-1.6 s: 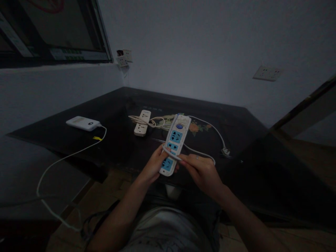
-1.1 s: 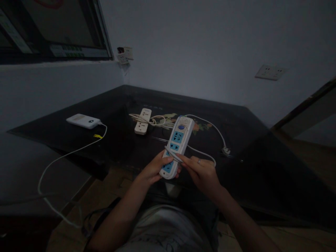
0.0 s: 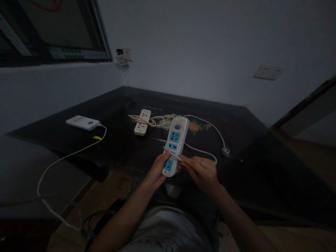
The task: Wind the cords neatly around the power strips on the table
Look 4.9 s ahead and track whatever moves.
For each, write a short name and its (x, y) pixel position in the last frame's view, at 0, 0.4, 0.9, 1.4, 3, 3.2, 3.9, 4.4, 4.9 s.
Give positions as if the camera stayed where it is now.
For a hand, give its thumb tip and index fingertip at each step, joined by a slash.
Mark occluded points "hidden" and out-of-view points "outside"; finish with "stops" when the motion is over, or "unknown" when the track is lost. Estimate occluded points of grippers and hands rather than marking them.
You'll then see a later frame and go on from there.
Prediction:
white power strip with blue sockets and cord: (174, 144) (170, 143) (167, 142) (169, 142) (184, 177) (188, 176) (191, 172) (179, 153) (165, 137)
left hand: (172, 150)/(177, 156) (168, 148)/(174, 152) (165, 146)/(171, 150) (166, 148)/(172, 151) (163, 192)/(172, 181) (174, 189)/(177, 179) (183, 185)/(185, 172) (177, 166)/(173, 151) (165, 149)/(159, 137)
right hand: (184, 163)/(178, 157) (185, 161)/(182, 160) (191, 164)/(189, 166) (192, 167)/(191, 168) unknown

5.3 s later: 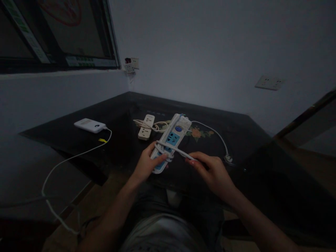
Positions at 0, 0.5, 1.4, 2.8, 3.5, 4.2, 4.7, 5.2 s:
white power strip with blue sockets and cord: (170, 142) (174, 147) (177, 152) (176, 151) (157, 125) (180, 148) (160, 128) (155, 127)
left hand: (169, 154)/(165, 147) (170, 160)/(172, 156) (166, 160)/(177, 162) (167, 152)/(180, 160) (144, 131)/(161, 130) (159, 152)/(177, 155) (150, 129)/(168, 136) (147, 127)/(160, 133)
right hand: (189, 161)/(184, 163) (189, 173)/(183, 170) (193, 171)/(184, 168) (193, 174)/(185, 170) (184, 178)/(187, 184) (198, 138)/(193, 138) (187, 150)/(189, 155) (202, 162)/(197, 165)

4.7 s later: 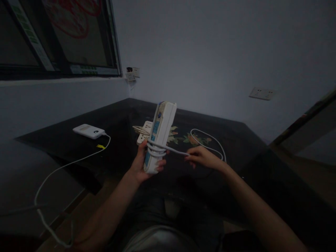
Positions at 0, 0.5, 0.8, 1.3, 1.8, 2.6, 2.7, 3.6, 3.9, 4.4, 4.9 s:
white power strip with blue sockets and cord: (159, 137) (154, 136) (156, 138) (160, 141) (186, 170) (178, 151) (177, 145) (175, 149) (176, 152) (167, 148) (166, 153)
left hand: (150, 138)/(167, 145) (147, 136)/(159, 141) (149, 140)/(161, 141) (145, 144)/(166, 147) (168, 172)/(182, 176) (174, 164)/(174, 150) (172, 159)/(170, 147) (170, 155)/(171, 151) (169, 156)/(172, 156) (155, 149)/(171, 156) (145, 158)/(169, 166)
right hand: (185, 158)/(187, 163) (200, 171)/(195, 174) (212, 175)/(202, 174) (205, 170)/(206, 176) (191, 150)/(194, 153) (179, 152)/(178, 156) (180, 155)/(176, 158) (180, 169)/(181, 177) (180, 171)/(178, 175) (192, 168)/(197, 180) (198, 167)/(198, 171)

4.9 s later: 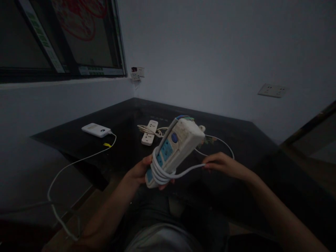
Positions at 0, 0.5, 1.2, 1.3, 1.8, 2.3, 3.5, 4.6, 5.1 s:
white power strip with blue sockets and cord: (171, 152) (196, 188) (186, 161) (184, 162) (171, 141) (167, 126) (171, 97) (176, 133) (163, 136)
left hand: (150, 156)/(174, 164) (181, 193)/(187, 186) (182, 173)/(181, 157) (182, 172)/(180, 157) (168, 155)/(164, 142) (164, 142)/(158, 126) (169, 109)/(165, 103) (170, 137)/(169, 127) (140, 138)/(172, 143)
right hand: (203, 167)/(204, 171) (195, 148)/(194, 149) (192, 151)/(189, 154) (192, 154)/(189, 157) (185, 166)/(180, 169) (189, 160)/(191, 168) (193, 113)/(191, 124) (193, 146)/(189, 150) (216, 160)/(216, 177)

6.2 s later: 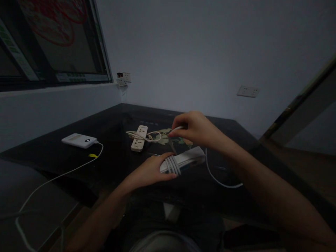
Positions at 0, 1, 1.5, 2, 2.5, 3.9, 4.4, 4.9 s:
white power strip with blue sockets and cord: (182, 161) (166, 147) (169, 151) (162, 150) (176, 170) (163, 137) (155, 126) (160, 134)
left hand: (176, 176)/(177, 155) (162, 156)/(161, 141) (164, 157)/(164, 146) (151, 154)/(168, 155) (152, 175)/(175, 161) (160, 150)/(157, 132) (156, 143)/(151, 124) (154, 139)/(161, 132)
right hand: (167, 135)/(172, 136) (181, 168)/(179, 173) (184, 166)/(187, 172) (191, 162)/(197, 172) (190, 151)/(196, 152) (187, 157)/(185, 164) (196, 141)/(194, 148) (205, 142)/(192, 137)

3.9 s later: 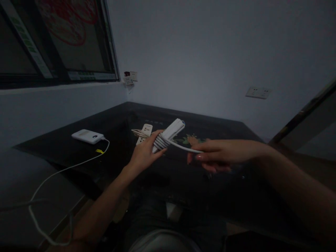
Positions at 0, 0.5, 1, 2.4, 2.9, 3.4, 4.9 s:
white power strip with blue sockets and cord: (168, 136) (161, 124) (166, 133) (171, 135) (176, 160) (196, 185) (173, 139)
left hand: (165, 149)/(162, 131) (161, 142)/(157, 123) (160, 138)/(167, 131) (154, 138)/(178, 141) unknown
right hand: (193, 158)/(190, 164) (204, 141)/(201, 149) (213, 143)/(199, 138) (206, 148)/(200, 151) (222, 162)/(222, 167) (213, 138)/(215, 148) (193, 161)/(187, 163)

